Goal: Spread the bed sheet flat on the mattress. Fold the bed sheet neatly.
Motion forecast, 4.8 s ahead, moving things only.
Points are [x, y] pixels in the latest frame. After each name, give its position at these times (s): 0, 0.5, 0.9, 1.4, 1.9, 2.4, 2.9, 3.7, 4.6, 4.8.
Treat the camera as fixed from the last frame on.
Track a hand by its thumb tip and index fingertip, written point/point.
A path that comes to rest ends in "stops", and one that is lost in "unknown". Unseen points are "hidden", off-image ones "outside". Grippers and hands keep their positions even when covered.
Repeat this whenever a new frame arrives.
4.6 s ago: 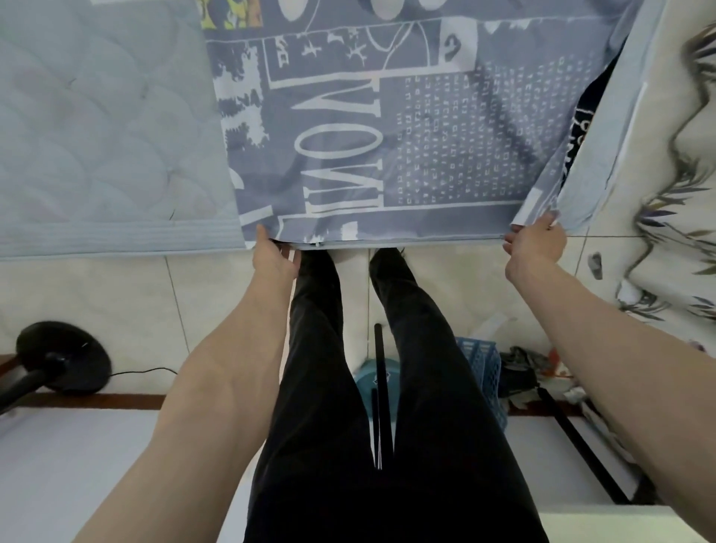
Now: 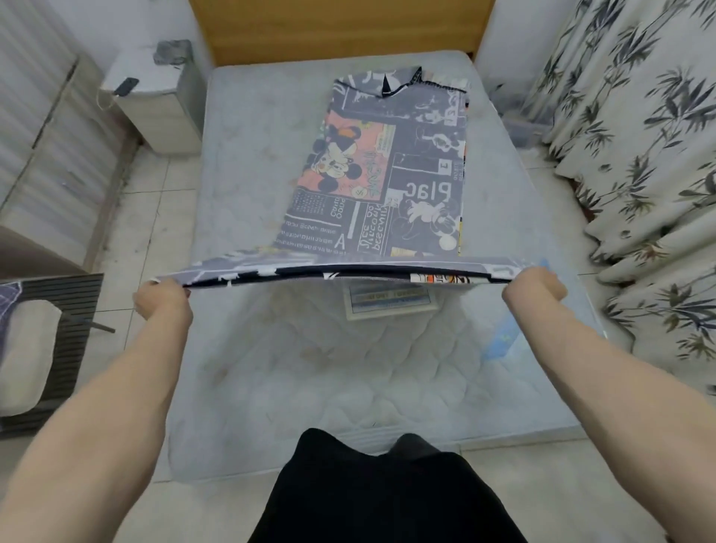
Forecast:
Mickey Mouse print bed sheet: [380, 190] [360, 252] [362, 352] [372, 392] [376, 335] [374, 267] [384, 277] [399, 290] [388, 276] [398, 270]
left hand: [171, 287]/[171, 283] [203, 386]/[188, 375] unknown
right hand: [516, 288]/[516, 285] [501, 408]/[513, 402] [481, 484]/[480, 487] [478, 504]/[480, 501] [473, 474]/[477, 481] [424, 318]/[426, 315] [477, 334]/[480, 334] [472, 304]/[474, 307] [471, 254]/[471, 255] [469, 250]/[476, 250]

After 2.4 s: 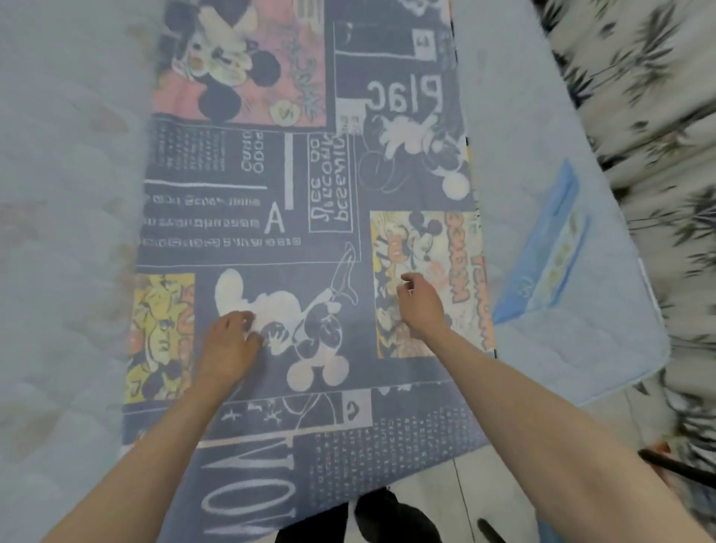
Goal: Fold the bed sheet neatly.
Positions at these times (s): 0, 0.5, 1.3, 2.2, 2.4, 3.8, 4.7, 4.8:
Mickey Mouse print bed sheet: [308, 202] [327, 217] [357, 239] [333, 215] [352, 202] [360, 150] [347, 5] outside
left hand: [253, 331]/[246, 320] [423, 360]/[414, 346] [489, 337]/[485, 345] [471, 215]/[460, 224] [469, 216]/[460, 223] [463, 216]/[465, 220] [444, 14]/[441, 23] [443, 10]/[441, 24]
right hand: [403, 285]/[405, 278] [480, 294]/[483, 292] [470, 246]/[472, 251] [462, 165]/[462, 166] [458, 158]/[470, 156] [455, 113]/[457, 118] outside outside

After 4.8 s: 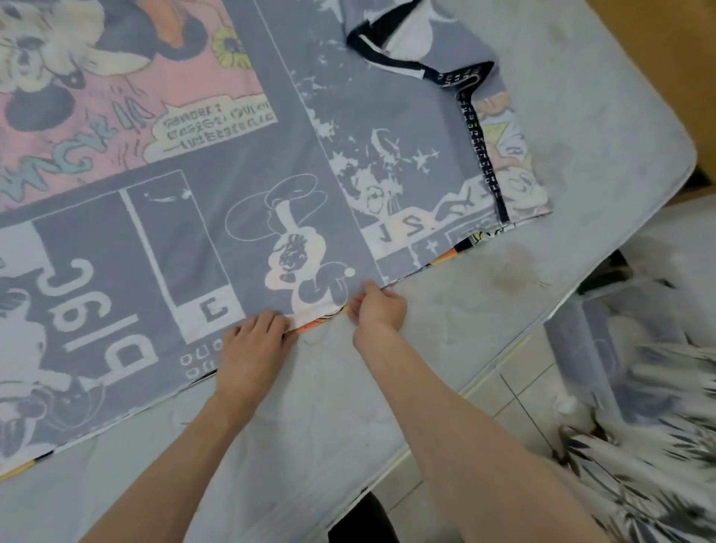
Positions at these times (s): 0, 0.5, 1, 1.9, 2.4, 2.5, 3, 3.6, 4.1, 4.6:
Mickey Mouse print bed sheet: [190, 179] [265, 157] [353, 101] [333, 126] [357, 71] [360, 51] [419, 55] hidden hidden hidden
left hand: [289, 334]/[277, 339] [354, 309]/[344, 296] [470, 239]/[463, 225] [500, 225]/[489, 226] [405, 41]/[364, 56] [388, 30]/[342, 25] outside unknown
right hand: [364, 285]/[372, 288] [496, 209]/[508, 211] [503, 197]/[507, 187] [586, 173]/[578, 169] [520, 87]/[513, 73] [526, 78]/[518, 76] [520, 73]/[520, 84] unknown

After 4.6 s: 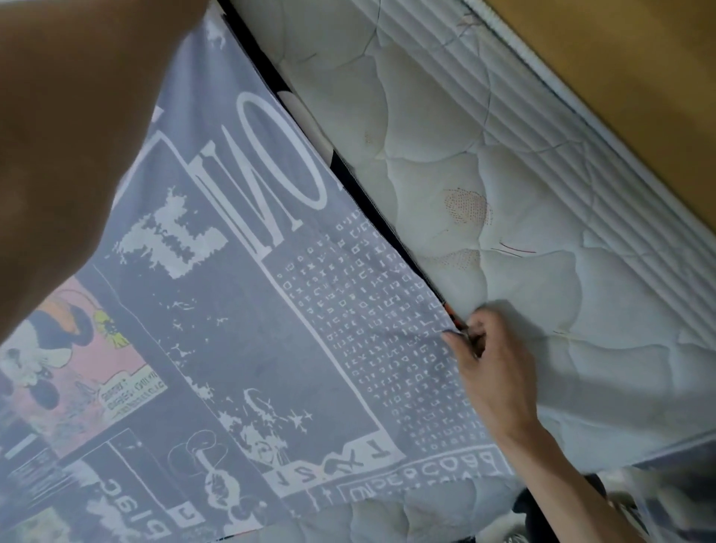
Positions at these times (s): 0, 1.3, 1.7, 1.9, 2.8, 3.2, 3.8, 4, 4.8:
Mickey Mouse print bed sheet: hidden hidden hidden hidden hidden [91, 446] [93, 385] [79, 395] [111, 445]

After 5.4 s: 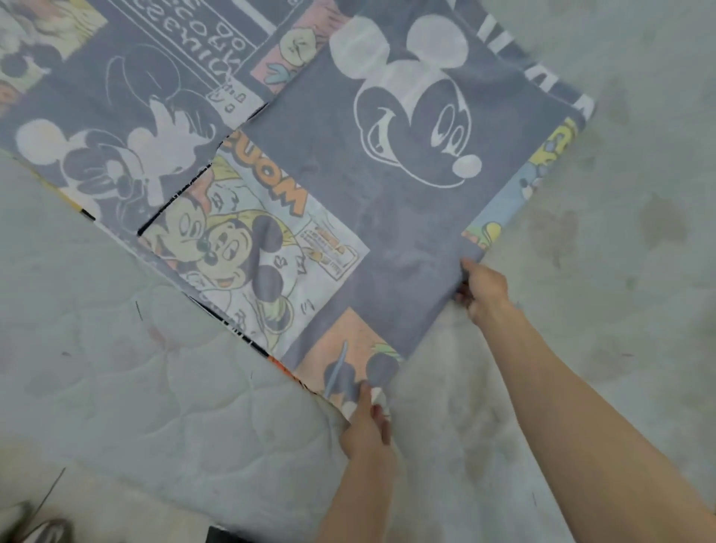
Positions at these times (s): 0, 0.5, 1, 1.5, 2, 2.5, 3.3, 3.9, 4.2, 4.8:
Mickey Mouse print bed sheet: [280, 157] [316, 238] [348, 335] [338, 324] [337, 325] [261, 263] [87, 60] [108, 27] [87, 13] outside
left hand: [370, 387]/[370, 387] [359, 519]/[351, 522] outside [267, 438]/[226, 400] [244, 438]/[226, 438] [52, 371]/[25, 376] outside outside outside outside
right hand: [458, 265]/[459, 269] [470, 383]/[471, 395] [539, 522]/[551, 519] [459, 275]/[436, 256] [472, 279]/[457, 259] [470, 112]/[482, 95] outside outside outside outside

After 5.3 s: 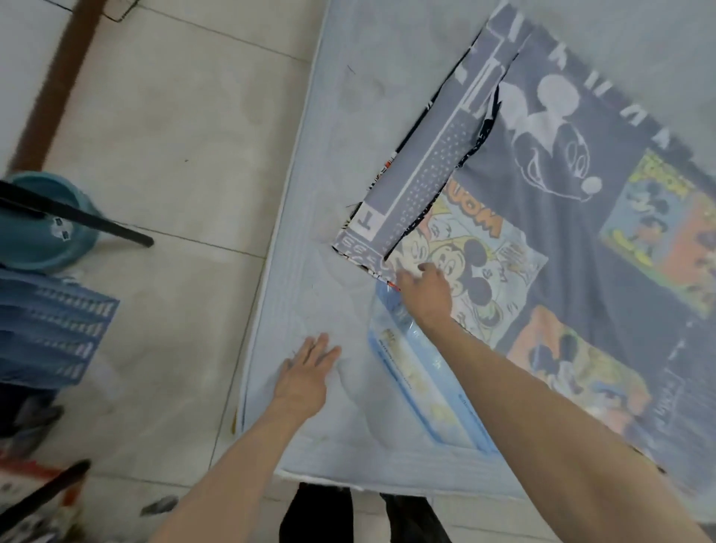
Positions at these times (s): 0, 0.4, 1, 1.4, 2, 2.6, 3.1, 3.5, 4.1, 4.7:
Mickey Mouse print bed sheet: [548, 252] [566, 218] [542, 203] [536, 199] [538, 202] [518, 187] [513, 185] [501, 178] [493, 176] [493, 176]
left hand: [315, 383]/[334, 344] [322, 314]/[334, 302] [330, 233]/[361, 237] [326, 221]/[362, 233] [473, 169]/[461, 185] [453, 151]/[445, 157] [454, 147]/[451, 147] [430, 125]/[428, 122] [414, 121]/[412, 114] [484, 45]/[478, 44]
right hand: [401, 272]/[415, 273] [392, 249]/[417, 244] [389, 250]/[408, 255] [394, 259]/[404, 262] [376, 261]/[388, 258] [387, 267]/[379, 271] [388, 253]/[383, 256] [352, 240]/[349, 238] [342, 247]/[335, 244] [337, 256]/[325, 264]

